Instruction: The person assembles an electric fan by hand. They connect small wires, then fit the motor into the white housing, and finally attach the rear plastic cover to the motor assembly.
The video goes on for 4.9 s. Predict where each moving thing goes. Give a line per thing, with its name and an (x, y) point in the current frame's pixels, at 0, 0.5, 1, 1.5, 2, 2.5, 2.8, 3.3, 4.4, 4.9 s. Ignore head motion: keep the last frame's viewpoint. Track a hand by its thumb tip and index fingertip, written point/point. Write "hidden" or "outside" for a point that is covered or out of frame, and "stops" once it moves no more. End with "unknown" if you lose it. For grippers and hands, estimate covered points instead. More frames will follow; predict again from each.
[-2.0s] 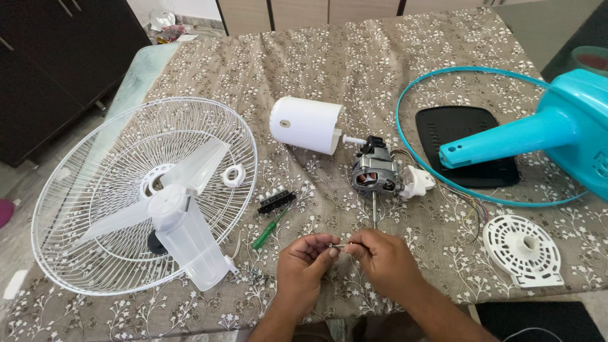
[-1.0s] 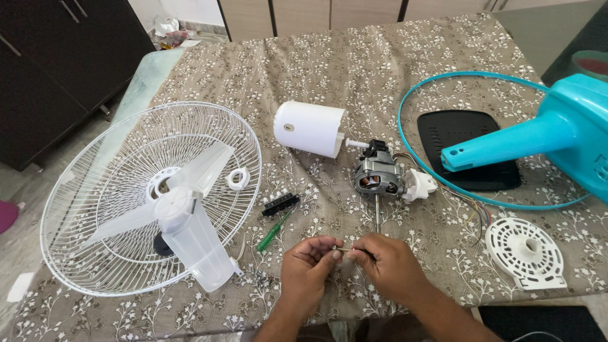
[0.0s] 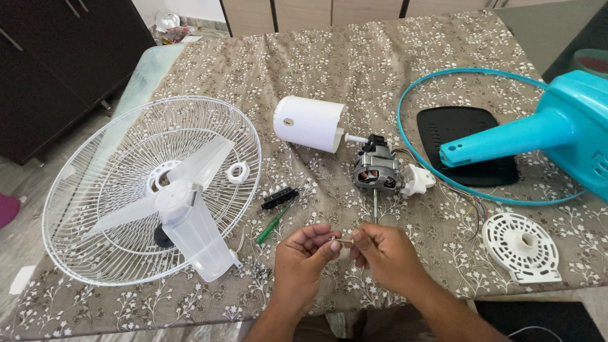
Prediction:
left hand: (335, 244)/(330, 230) (333, 241)/(328, 227) (334, 245)/(329, 229) (337, 248)/(331, 232) (338, 245)/(333, 230) (336, 245)/(341, 240) (339, 247)/(342, 240) (342, 252)/(343, 242) (343, 256)/(343, 245) (344, 256)/(345, 247)
right hand: (348, 232)/(348, 243) (350, 248)/(354, 224) (350, 239)/(355, 255) (347, 254)/(353, 243) (344, 264)/(348, 230) (357, 249)/(353, 243) (349, 255)/(353, 220) (355, 256)/(358, 242) (358, 258)/(362, 236) (351, 256)/(361, 250)

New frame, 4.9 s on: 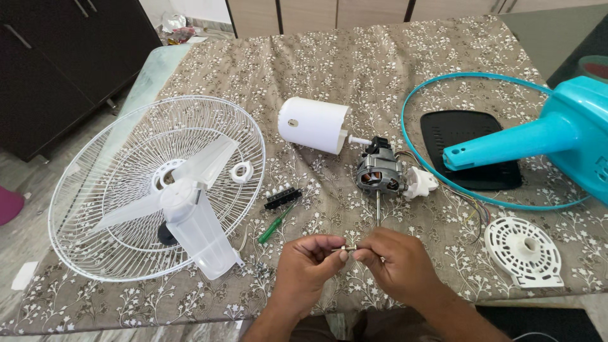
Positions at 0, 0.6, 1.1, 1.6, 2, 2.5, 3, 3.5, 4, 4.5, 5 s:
right hand: (351, 254)/(361, 249) (350, 255)/(358, 248) (351, 258)/(357, 245) (353, 261)/(358, 242) (353, 263)/(360, 247) (355, 258)/(359, 246) (350, 257)/(358, 248) (356, 252)/(354, 245) (354, 257)/(352, 240) (349, 246)/(345, 252) (353, 254)/(359, 250)

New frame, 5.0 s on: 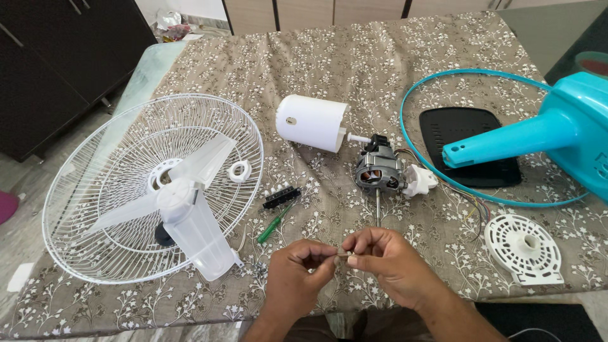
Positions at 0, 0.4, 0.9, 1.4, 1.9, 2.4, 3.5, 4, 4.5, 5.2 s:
long metal bolt: (344, 255) (342, 255) (337, 255) (330, 255) (317, 255) (311, 256) (296, 219) stops
left hand: (335, 261)/(336, 254) (333, 262)/(333, 255) (328, 260)/(329, 254) (319, 260)/(320, 254) (310, 260)/(310, 256) (303, 261)/(303, 257) (241, 290)/(236, 277) (253, 280)/(247, 269) (257, 277)/(257, 265) (260, 275)/(260, 268)
right hand: (354, 255)/(360, 251) (349, 257)/(349, 249) (351, 254)/(350, 236) (340, 241)/(329, 240) (327, 249)/(323, 239) (319, 249)/(317, 235) (296, 221)/(298, 211) (268, 281)/(276, 263) (275, 270)/(277, 264) (303, 237)/(307, 231)

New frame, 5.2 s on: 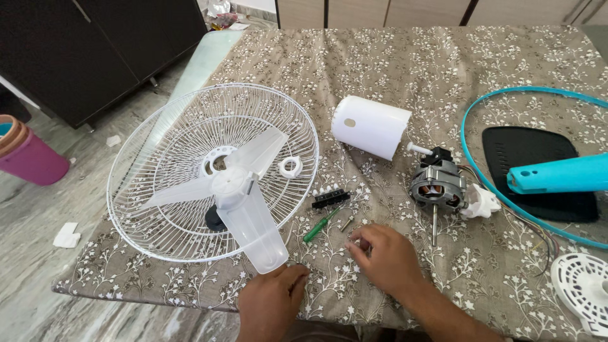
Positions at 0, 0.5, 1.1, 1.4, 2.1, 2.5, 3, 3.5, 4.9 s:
left hand: (305, 279)/(305, 272) (293, 280)/(288, 269) (297, 281)/(292, 272) (293, 280)/(288, 271) (298, 283)/(290, 267) (293, 277)/(283, 267) (290, 281)/(282, 270) (292, 283)/(284, 268) (298, 280)/(292, 268)
right hand: (350, 246)/(355, 241) (312, 289)/(322, 274) (350, 234)/(357, 232) (352, 231)/(356, 227) (305, 278)/(309, 263) (304, 275)/(311, 271) (307, 274)/(309, 269) (306, 286)/(311, 281) (304, 277)/(309, 270)

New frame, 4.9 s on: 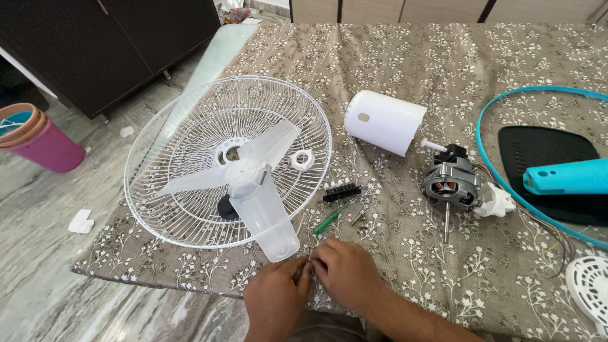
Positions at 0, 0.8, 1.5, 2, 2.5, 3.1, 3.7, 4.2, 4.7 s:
small metal screws: (312, 262) (353, 247) (528, 263) (526, 262) (521, 261) stops
left hand: (307, 268)/(302, 257) (341, 264)/(334, 262) (512, 280)/(504, 276) (508, 266)/(500, 261) (483, 304)/(486, 293) (303, 276)/(298, 265) (294, 270)/(289, 264) (294, 269)/(289, 263) (307, 265)/(302, 248)
right hand: (313, 266)/(318, 260) (353, 251)/(356, 246) (521, 262)/(524, 260) (521, 263)/(521, 259) (525, 252)/(535, 243) (335, 267)/(337, 255) (314, 269)/(308, 256) (308, 269)/(318, 251) (322, 241)/(324, 239)

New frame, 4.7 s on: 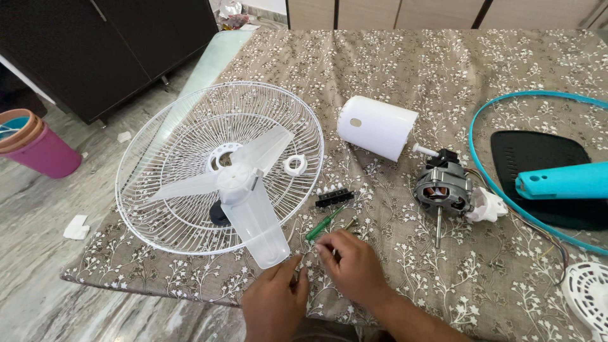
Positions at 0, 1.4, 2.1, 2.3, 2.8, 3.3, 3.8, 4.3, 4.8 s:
grey metal fan motor with shaft: (443, 187) (443, 187) (443, 187) (443, 187) (443, 187) (443, 187) (441, 191) (452, 195) (468, 197)
left hand: (303, 273)/(298, 254) (368, 271)/(365, 264) (426, 286)/(420, 272) (426, 285)/(419, 275) (425, 285)/(419, 274) (424, 286)/(417, 278) (422, 283)/(419, 275) (416, 268)/(407, 259) (471, 223)/(421, 196)
right hand: (318, 248)/(320, 246) (373, 269)/(365, 275) (512, 273)/(517, 268) (510, 276)/(514, 268) (513, 277)/(517, 264) (479, 265)/(490, 261) (433, 221)/(422, 236) (450, 236)/(437, 249) (465, 241)/(450, 250)

